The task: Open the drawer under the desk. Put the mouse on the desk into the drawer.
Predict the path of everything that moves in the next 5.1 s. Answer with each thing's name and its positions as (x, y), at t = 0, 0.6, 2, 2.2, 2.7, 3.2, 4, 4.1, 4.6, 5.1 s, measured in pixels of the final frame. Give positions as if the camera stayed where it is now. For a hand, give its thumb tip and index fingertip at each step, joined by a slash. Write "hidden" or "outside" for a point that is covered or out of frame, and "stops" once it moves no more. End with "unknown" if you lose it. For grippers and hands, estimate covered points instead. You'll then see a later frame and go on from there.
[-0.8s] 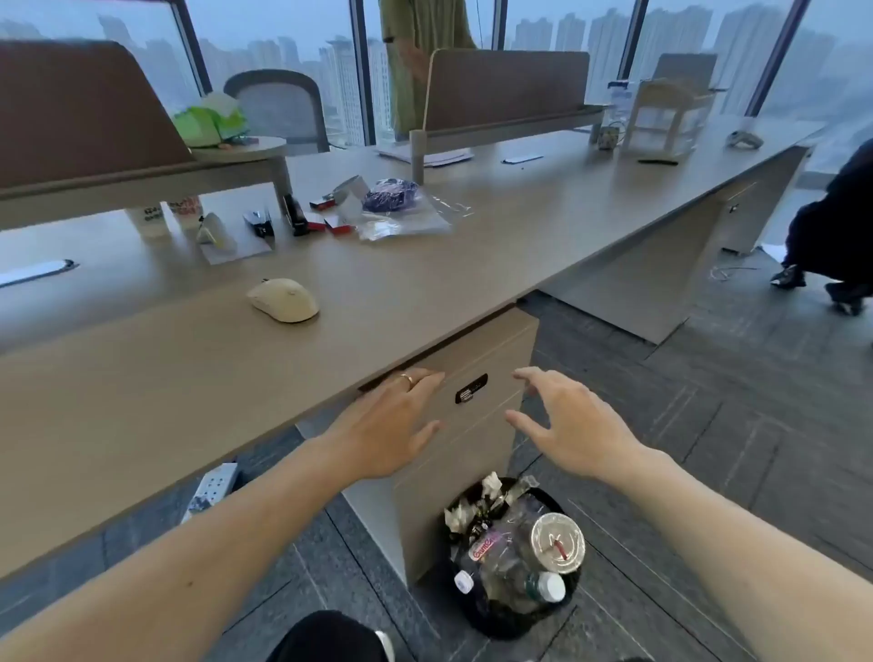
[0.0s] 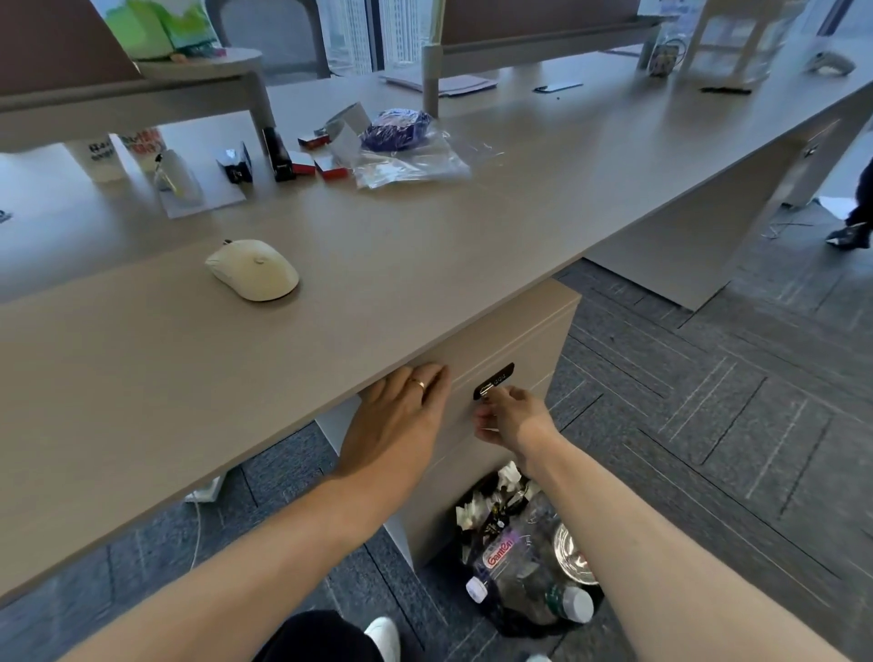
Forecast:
light wooden drawer with black lock: (496, 378) (507, 412) (561, 455) (530, 457) stops
white computer mouse: (254, 270) (254, 270) (254, 270) (254, 270) (254, 270) (219, 266) (644, 328) (679, 379) (573, 450) (546, 454)
left hand: (400, 429)/(439, 373) (400, 436)/(450, 358) (448, 449)/(478, 389) (444, 392)/(461, 325) (297, 377)/(281, 311) (233, 377)/(216, 306) (249, 381)/(237, 321) (286, 389)/(268, 316) (470, 443)/(471, 375) (403, 442)/(449, 372)
right hand: (488, 392)/(487, 398) (548, 435)/(537, 452) (699, 546)/(686, 565) (746, 425)/(759, 411) (269, 280)/(282, 230) (223, 284)/(215, 243) (616, 349)/(630, 276) (644, 396)/(655, 321) (570, 464)/(574, 398) (563, 480)/(539, 415)

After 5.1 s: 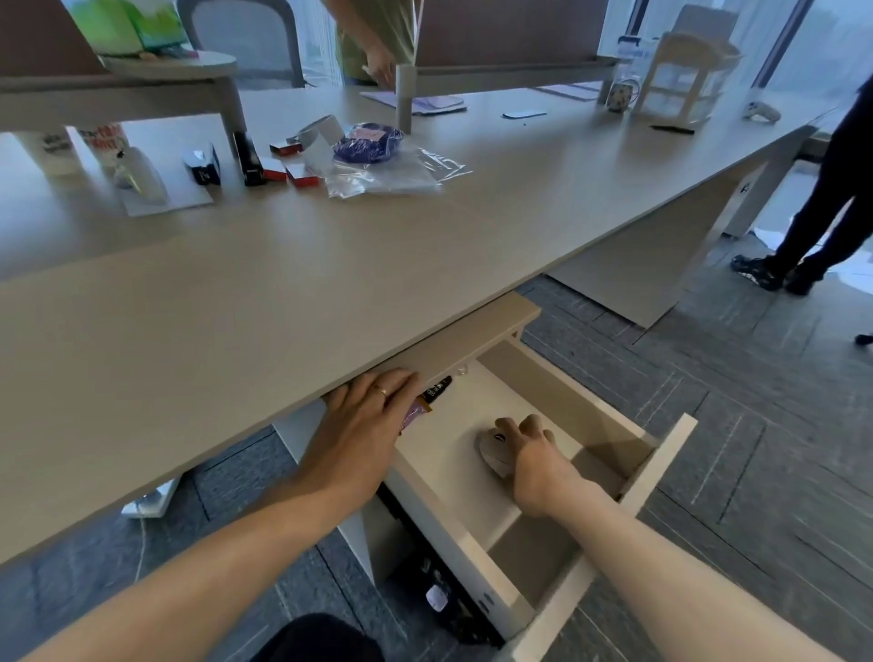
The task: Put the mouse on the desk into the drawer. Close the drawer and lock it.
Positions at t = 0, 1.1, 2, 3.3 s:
light wooden drawer with black lock: (525, 498) (525, 498) (509, 461) (453, 392)
white computer mouse: (503, 456) (519, 484) (519, 484) hidden
left hand: (366, 447)/(413, 378) (374, 450)/(414, 378) (391, 442)/(410, 387) (365, 450)/(406, 389)
right hand: (521, 483)/(500, 421) (520, 437)/(541, 366) (594, 433)/(584, 421) (477, 370)/(484, 357)

